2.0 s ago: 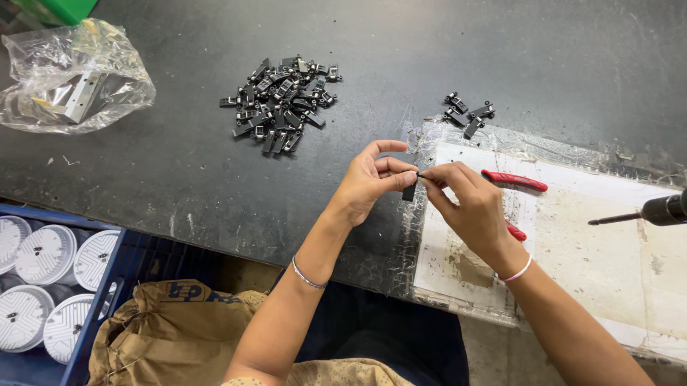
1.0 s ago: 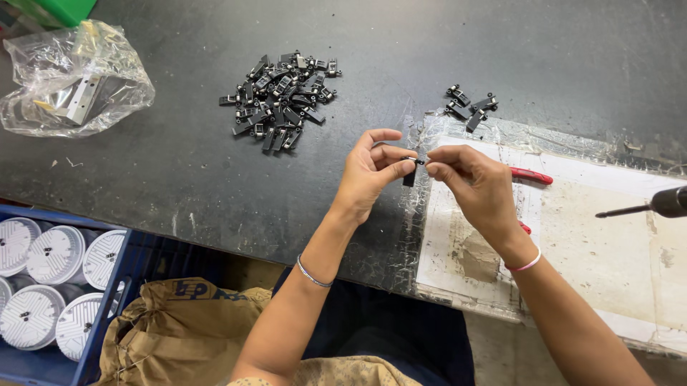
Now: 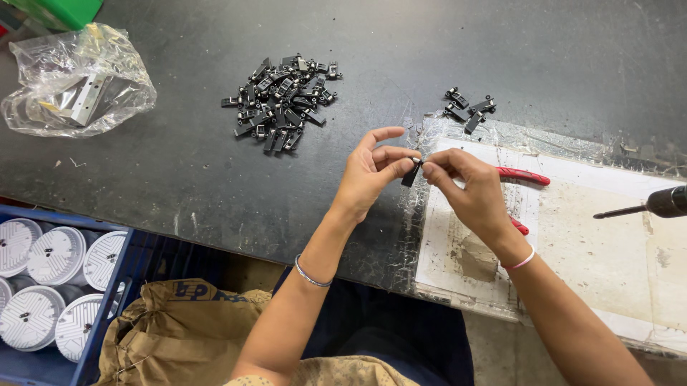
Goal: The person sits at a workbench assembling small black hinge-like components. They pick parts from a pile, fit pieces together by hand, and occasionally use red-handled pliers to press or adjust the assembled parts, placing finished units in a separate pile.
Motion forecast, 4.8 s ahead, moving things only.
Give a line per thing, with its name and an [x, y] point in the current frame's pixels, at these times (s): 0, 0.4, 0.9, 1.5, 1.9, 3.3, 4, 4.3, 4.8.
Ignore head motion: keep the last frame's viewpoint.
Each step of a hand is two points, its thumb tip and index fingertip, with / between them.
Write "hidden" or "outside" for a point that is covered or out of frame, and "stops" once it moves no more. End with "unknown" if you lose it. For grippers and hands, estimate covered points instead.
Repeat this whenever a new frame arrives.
small black hinge: [411, 173] [411, 176] [409, 175] [439, 138] [454, 123] hidden hidden hidden hidden
small black hinge: hidden hidden hidden hidden hidden [374, 108] [412, 145] [415, 152] [411, 158]
left hand: [411, 164]/[401, 132] [409, 163]/[396, 130] [409, 163]/[395, 132] [397, 149]/[373, 119] [368, 144]/[355, 126] [368, 105]/[374, 97] [408, 134]/[421, 127] [410, 136]/[415, 135] [413, 147]/[417, 143]
right hand: [427, 170]/[428, 164] [428, 172]/[425, 168] [423, 174]/[425, 168] [456, 132]/[455, 135] [475, 107]/[479, 105] [452, 147]/[451, 142] [426, 149]/[423, 136] [427, 147]/[427, 140] [425, 152]/[429, 145]

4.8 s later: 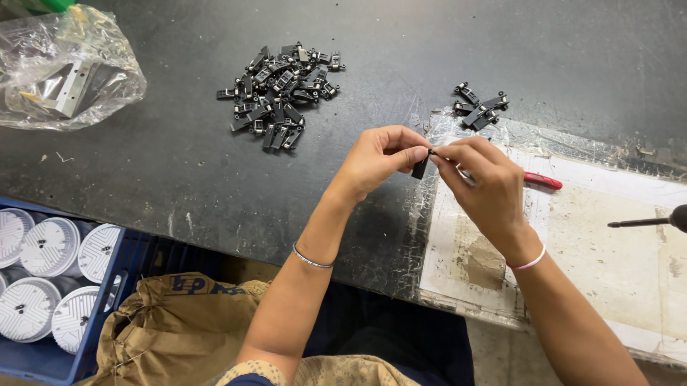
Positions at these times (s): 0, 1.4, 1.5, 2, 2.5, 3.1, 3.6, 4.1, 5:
red-handled pliers: [529, 180] [529, 180] [529, 180] [504, 190] [464, 155] [438, 170] [439, 173] [435, 175] [454, 184]
small black hinge: [421, 165] [396, 146] [389, 141] [383, 144] [377, 143] [376, 144] [376, 145] [376, 146] [369, 143]
tiny black hinge pin: hidden [434, 144] [430, 135] [419, 134] [413, 131] [410, 133] [410, 137] [409, 138] [405, 132]
left hand: [424, 153]/[428, 149] [429, 145]/[430, 140] [416, 132]/[417, 128] [412, 134]/[414, 126] [408, 135]/[409, 130] [406, 136]/[408, 132] [406, 140]/[409, 135] [405, 143]/[409, 137] [399, 136]/[402, 132]
right hand: [437, 160]/[442, 153] [454, 164]/[446, 159] [472, 171]/[487, 146] [502, 212]/[510, 170] [459, 161]/[475, 146] [418, 174]/[437, 131] [418, 178]/[433, 138] [419, 177]/[432, 147] [434, 190]/[444, 157]

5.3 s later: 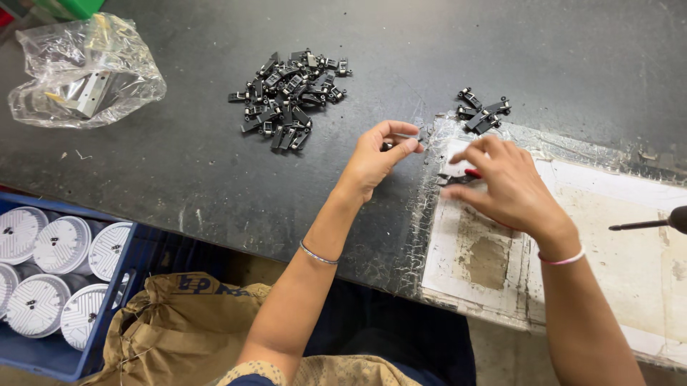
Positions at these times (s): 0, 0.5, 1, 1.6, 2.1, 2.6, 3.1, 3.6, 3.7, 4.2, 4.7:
red-handled pliers: [470, 177] [468, 195] stops
small black hinge: [386, 146] [403, 157] [420, 157] [428, 162] [428, 162] [428, 165] [420, 169] [418, 169] [419, 168] [422, 162] [428, 159]
tiny black hinge pin: [420, 140] [440, 155] [448, 147] [449, 150] [439, 152] hidden hidden hidden hidden hidden hidden
left hand: [415, 143]/[416, 131] [433, 155]/[429, 137] [417, 151]/[421, 127] [426, 148]/[431, 137] [426, 148]/[429, 136] [431, 153]/[424, 131] [423, 156]/[415, 134] [421, 155]/[414, 134] [421, 155]/[414, 133] [424, 151]/[416, 123] [418, 141]/[419, 144]
right hand: [442, 197]/[454, 165] [447, 157]/[447, 150] [456, 148]/[452, 143] [457, 152]/[451, 141] [446, 157]/[446, 150] [445, 159]/[447, 156] [436, 165]/[442, 157] [433, 163]/[436, 160] [434, 161]/[432, 161] [443, 156]/[440, 148] [445, 154]/[446, 149]

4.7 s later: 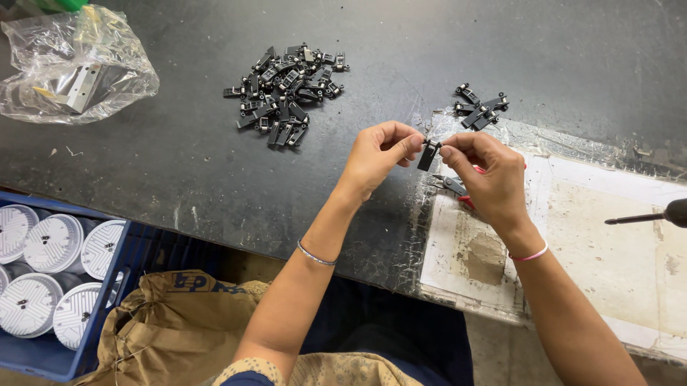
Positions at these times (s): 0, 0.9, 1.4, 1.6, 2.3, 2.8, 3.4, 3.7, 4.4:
small black hinge: [427, 155] [420, 155] [426, 159] [425, 159] [431, 158] [478, 113] hidden hidden hidden
small black hinge: hidden hidden hidden hidden hidden hidden hidden [315, 144] [342, 145]
small black hinge: hidden hidden hidden hidden hidden hidden hidden [318, 166] [332, 168]
small black hinge: hidden hidden hidden hidden hidden hidden hidden [317, 155] [342, 155]
left hand: [418, 137]/[419, 140] [414, 134]/[414, 138] [420, 142]/[416, 145] [418, 143]/[415, 146] [428, 144]/[427, 143] [317, 98]/[312, 92] [301, 115]/[300, 104] [296, 110]/[289, 104] [346, 137]/[336, 129]
right hand: [445, 150]/[447, 145] [437, 151]/[436, 147] [429, 160]/[431, 150] [428, 160]/[431, 151] [438, 158]/[438, 147] [509, 117]/[527, 94] [480, 132]/[482, 115] [471, 135]/[472, 122] [458, 141]/[455, 131]

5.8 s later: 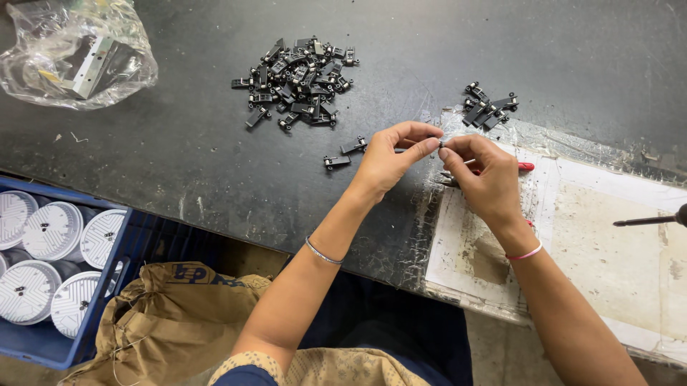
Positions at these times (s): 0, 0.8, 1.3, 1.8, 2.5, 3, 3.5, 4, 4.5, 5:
red-handled pliers: [468, 178] [468, 178] [468, 178] [485, 192] [470, 145] [447, 158] stops
small black hinge: [406, 146] [388, 137] [414, 148] [400, 137] [393, 136] stops
tiny black hinge pin: [441, 144] [445, 144] [445, 148] [429, 130] [418, 125] [419, 129] stops
left hand: [434, 144]/[439, 134] [415, 126]/[419, 123] [440, 147]/[445, 142] [422, 131]/[424, 132] [412, 130]/[415, 127] [416, 133]/[417, 131] stops
right hand: [445, 152]/[445, 148] [453, 148]/[446, 152] [452, 151]/[442, 158] [485, 217]/[490, 164] [465, 156]/[471, 132] [431, 164]/[448, 130] [429, 166]/[444, 133] [429, 167]/[444, 138] stops

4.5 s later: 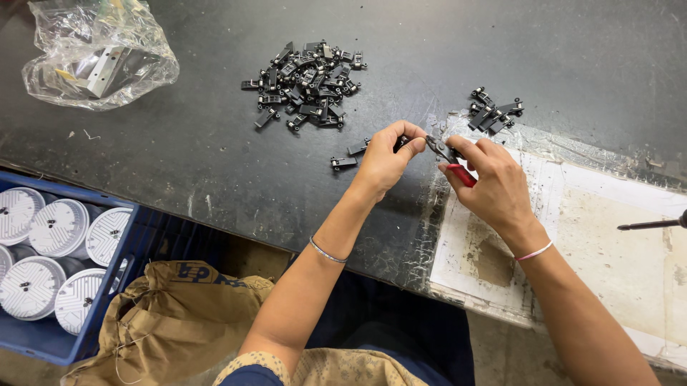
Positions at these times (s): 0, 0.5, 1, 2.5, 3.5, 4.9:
red-handled pliers: [455, 164] [459, 162] [465, 179] [472, 195] stops
small black hinge: [400, 143] [401, 141] [392, 133] [432, 150] [444, 159] [448, 162]
tiny black hinge pin: [426, 137] [428, 135] [419, 127] [461, 151] [459, 146] hidden
left hand: [424, 142]/[425, 140] [426, 139]/[428, 137] [413, 128]/[418, 125] [432, 145]/[435, 136] [441, 148]/[445, 143] [447, 153]/[447, 147]
right hand: [438, 169]/[449, 143] [439, 166]/[453, 144] [446, 195]/[453, 159] [472, 145]/[469, 141] [466, 150]/[465, 144] [462, 155]/[465, 150]

